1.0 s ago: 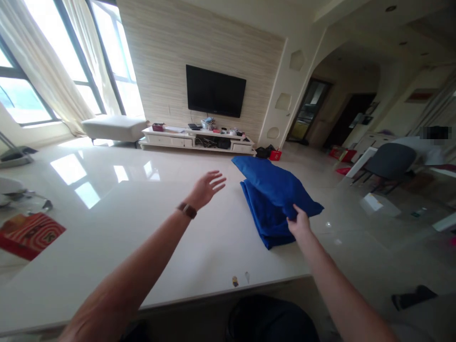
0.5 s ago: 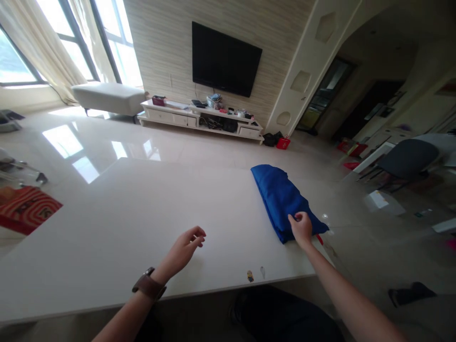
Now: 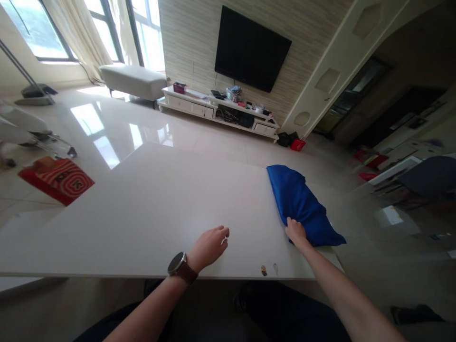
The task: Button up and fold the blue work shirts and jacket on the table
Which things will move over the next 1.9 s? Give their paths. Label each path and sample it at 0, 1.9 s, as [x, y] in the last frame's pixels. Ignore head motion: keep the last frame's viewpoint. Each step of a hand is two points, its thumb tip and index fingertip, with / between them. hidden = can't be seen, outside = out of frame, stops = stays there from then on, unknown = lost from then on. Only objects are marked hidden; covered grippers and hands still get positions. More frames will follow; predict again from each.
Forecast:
folded blue work garment: [301, 203] [169, 185]
left hand: [225, 240]/[229, 242] [193, 208]/[197, 205]
right hand: [290, 227]/[287, 224] [175, 203]/[190, 192]

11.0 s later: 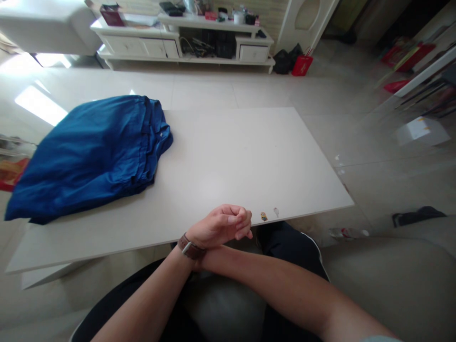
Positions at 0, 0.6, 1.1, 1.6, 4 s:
left hand: [243, 219]/[234, 226] [243, 222]/[238, 233] [205, 181]/[200, 185] [215, 206]/[221, 193] [225, 199]/[228, 214]

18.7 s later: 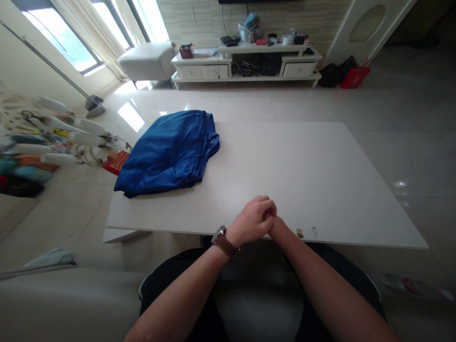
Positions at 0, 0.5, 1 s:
folded blue work garment: [168, 151] [168, 151] [156, 145]
left hand: [268, 220]/[276, 223] [204, 183]/[206, 174] [166, 161]/[166, 159]

